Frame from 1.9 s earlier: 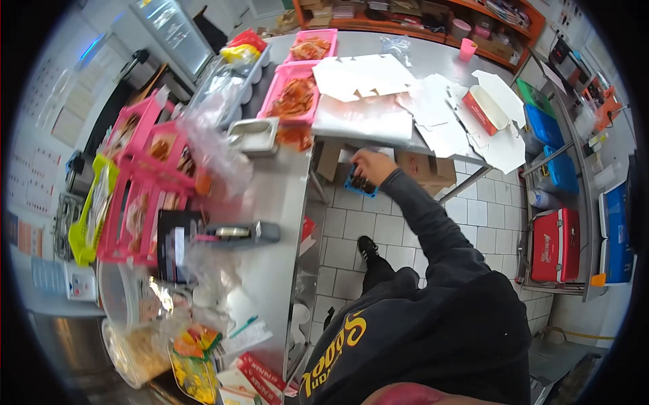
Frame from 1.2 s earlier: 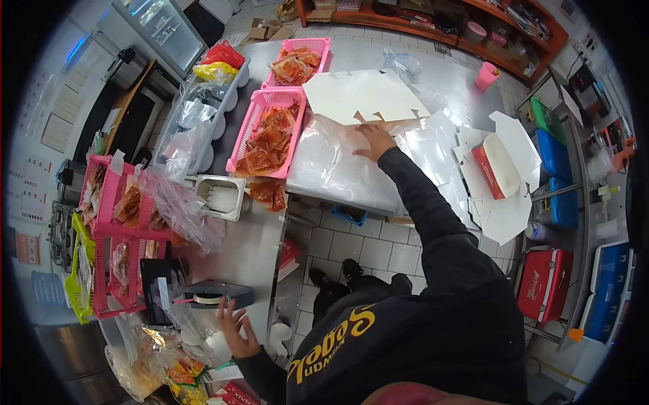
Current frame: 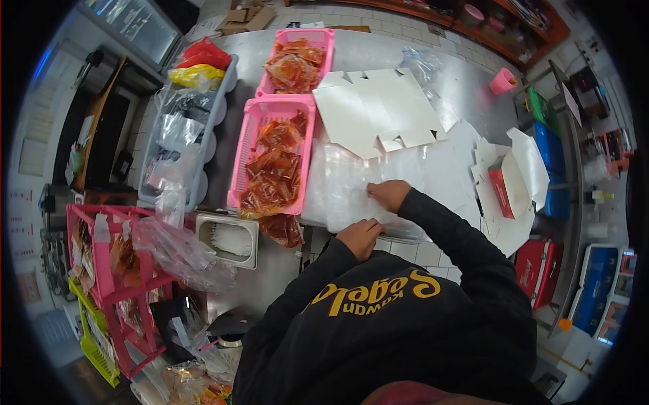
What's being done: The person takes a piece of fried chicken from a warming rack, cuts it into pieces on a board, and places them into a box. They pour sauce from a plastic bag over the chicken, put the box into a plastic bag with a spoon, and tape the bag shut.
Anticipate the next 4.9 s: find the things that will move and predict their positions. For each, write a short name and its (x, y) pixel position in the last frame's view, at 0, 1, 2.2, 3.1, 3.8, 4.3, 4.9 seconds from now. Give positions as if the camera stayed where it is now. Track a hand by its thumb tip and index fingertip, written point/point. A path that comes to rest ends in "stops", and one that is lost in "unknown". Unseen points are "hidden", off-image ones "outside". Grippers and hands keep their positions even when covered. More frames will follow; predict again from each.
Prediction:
large clear plastic bag: (360, 187) (419, 202) outside outside outside outside outside
left hand: (374, 239)/(383, 232) (392, 249)/(380, 222) outside outside outside outside outside
right hand: (374, 205)/(375, 196) (523, 187)/(503, 179) outside outside outside outside outside

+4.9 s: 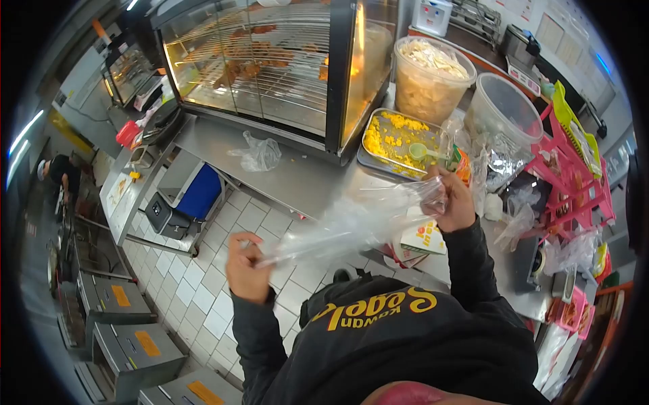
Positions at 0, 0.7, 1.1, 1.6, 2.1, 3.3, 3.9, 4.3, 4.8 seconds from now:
large clear plastic bag: (355, 223) (298, 213) (301, 224) (338, 208) (330, 259) (354, 201) (323, 237) (347, 216) (355, 221)
small white box with yellow lettering: (426, 233) (421, 221) (495, 229) (493, 257) (493, 257) (493, 257) (493, 257) (493, 257) (499, 235)
red and white chicken box: (415, 234) (415, 234) (415, 234) (411, 234) (340, 210) (350, 216) (346, 223) (343, 228) (339, 234)
red and white chicken box: (407, 250) (407, 250) (407, 250) (407, 250) (407, 250) (420, 235) (336, 162) (347, 218) (341, 218)
left hand: (277, 252)/(259, 242) (274, 222)/(261, 208) (273, 228)/(265, 219) (311, 202)/(299, 203) (289, 229)/(300, 230) (280, 174)/(268, 162) (262, 206)/(260, 194) (269, 196)/(263, 180) (286, 199)/(284, 181)
right hand: (443, 182)/(444, 189) (414, 256)/(413, 193) (482, 249)/(508, 214) (426, 262)/(425, 207) (355, 239)/(368, 176) (422, 248)/(406, 219) (379, 231)/(417, 138) (371, 242)/(370, 212) (487, 251)/(511, 226)

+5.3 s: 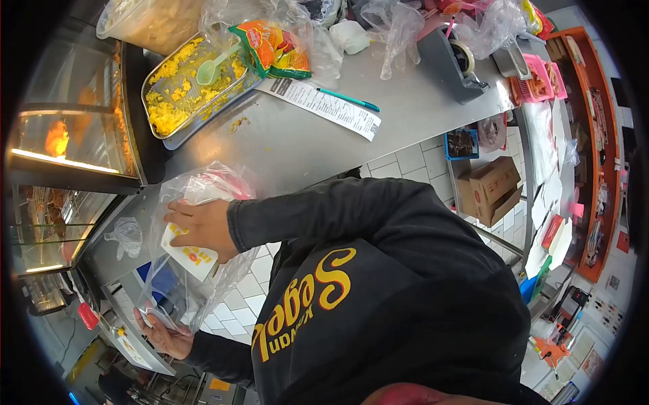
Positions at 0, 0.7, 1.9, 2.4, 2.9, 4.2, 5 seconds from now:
large clear plastic bag: (201, 238) (243, 204) (351, 100) (334, 123) (347, 115) (350, 117) (369, 152)
small white box with yellow lettering: (191, 248) (291, 186) hidden (318, 131) (332, 122) (337, 123) (384, 119)
red and white chicken box: (208, 197) hidden hidden hidden hidden (375, 101) (368, 143)
clear plastic gloves and packet: hidden hidden (510, 3) (532, 2) (539, 12) (543, 22) (427, 22)
left hand: (158, 321)/(141, 310) (126, 266)/(94, 250) (300, 56)/(266, 76) (290, 119)/(259, 152) (314, 108)/(286, 138) (289, 136)/(266, 145) (295, 222)/(219, 196)
right hand: (221, 260)/(177, 241) (448, 66)/(467, 59) (518, 6)/(520, 7) (545, 6)/(543, 5) (542, 18)/(540, 12) (550, 26)/(550, 27) (455, 112)/(485, 70)

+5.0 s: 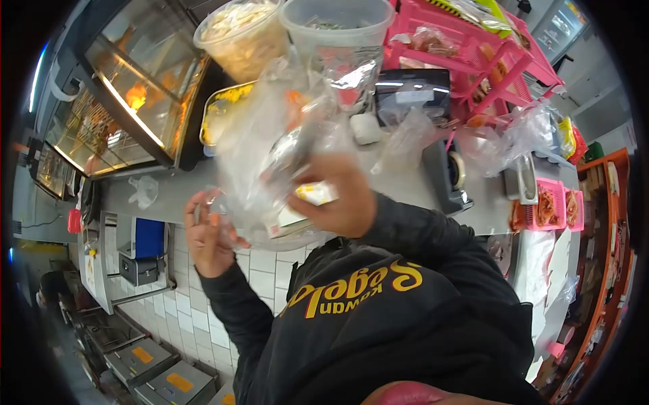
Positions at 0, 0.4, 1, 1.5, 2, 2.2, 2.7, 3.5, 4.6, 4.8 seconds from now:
large clear plastic bag: (284, 213) (286, 215) (279, 204) (296, 216) (291, 216) (297, 214) (279, 220) (307, 274) (520, 180) (496, 186)
small white box with yellow lettering: (309, 197) (274, 199) (273, 193) (283, 198) (286, 201) (286, 204) (289, 215) hidden hidden (496, 174)
red and white chicken box: hidden hidden hidden hidden hidden hidden hidden hidden (527, 190) (504, 176)
red and white chicken box: (278, 207) (250, 219) (251, 214) (261, 221) (260, 224) (261, 226) (259, 229) hidden (519, 171) (495, 171)
clear plastic gloves and packet: (272, 142) (302, 248) (312, 242) (320, 237) (316, 234) (327, 232) hidden hidden hidden hidden
left hand: (213, 220)/(197, 193) (236, 252)/(222, 228) (226, 234)/(196, 207) (253, 256)/(230, 226) (244, 250)/(222, 223) (253, 254)/(229, 227) (212, 232)/(185, 207) (297, 249)/(296, 232) (493, 113)/(479, 93) (508, 155)/(479, 126)
right hand: (298, 196)/(300, 171) (335, 251)/(333, 249) (358, 198)/(349, 182) (340, 244)/(341, 241) (341, 239)/(344, 234) (351, 233)/(355, 232) (351, 192)/(345, 179) (251, 260)/(261, 249) (522, 218)/(544, 175) (521, 184)/(489, 185)

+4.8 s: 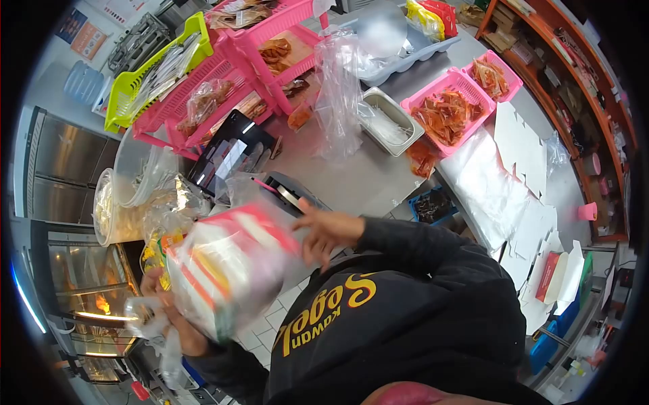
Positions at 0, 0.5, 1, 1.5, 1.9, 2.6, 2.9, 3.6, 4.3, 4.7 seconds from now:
large clear plastic bag: (231, 268) (248, 290) (260, 273) (263, 270) (260, 271) (252, 276) (252, 280) (251, 278) (253, 279) (237, 286)
small white box with yellow lettering: (193, 289) (240, 296) (261, 271) (263, 271) (263, 272) (240, 278) stops
red and white chicken box: (248, 238) (273, 282) hidden hidden hidden hidden hidden hidden hidden hidden
red and white chicken box: (213, 265) (266, 290) hidden hidden hidden (276, 234) stops
thin white zip tie: hidden hidden hidden (395, 117) (310, 175) (256, 283) (251, 280) (251, 280) (257, 278) (242, 283)
left hand: (162, 297)/(159, 272) (213, 304)/(219, 291) (253, 271)/(245, 271) (258, 274)/(257, 279) (253, 272)/(250, 276) (255, 287)/(244, 282) (251, 287)/(246, 284) (249, 288)/(242, 286) (257, 288)/(252, 287) (239, 287)/(237, 286)
right hand: (306, 198)/(287, 220) (402, 122)/(403, 122) (399, 115)/(402, 117) (403, 115)/(405, 115) (323, 178)/(324, 183) (263, 282)/(263, 279) (257, 278)/(256, 272) (258, 281)/(257, 275) (261, 261)/(260, 257) (256, 269)/(248, 259)

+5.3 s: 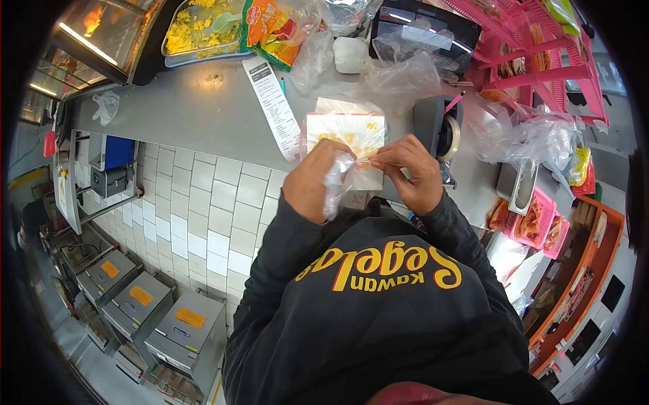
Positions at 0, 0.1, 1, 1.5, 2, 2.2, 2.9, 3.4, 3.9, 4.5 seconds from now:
large clear plastic bag: (345, 150) (345, 153) (366, 164) (366, 164) (366, 164) (366, 164) (366, 164) (362, 150) (361, 156) (348, 163)
printed paper receipt: (273, 106) (273, 106) (377, 183) (409, 223) (435, 221) (428, 220) (433, 211) (376, 175) (395, 170) (375, 178)
strip of clear tape: hidden hidden (443, 178) (448, 199) (430, 228) (429, 222) (432, 207) (373, 156) (390, 167) hidden
left hand: (346, 169)/(342, 155) (317, 166)/(312, 136) (391, 203)/(407, 133) (423, 226)/(432, 207) (442, 227)/(450, 215) (440, 200)/(438, 206) (425, 199)/(424, 179) (362, 141)/(352, 104) (350, 167)/(342, 148) (333, 171)/(327, 138)
right hand: (387, 167)/(382, 160) (399, 162)/(396, 157) (454, 185)/(451, 179) (465, 206)/(460, 200) (435, 249)/(429, 249) (430, 246)/(426, 247) (457, 204)/(449, 206) (382, 165)/(391, 176) (393, 180)/(405, 143) (427, 227)/(459, 197)

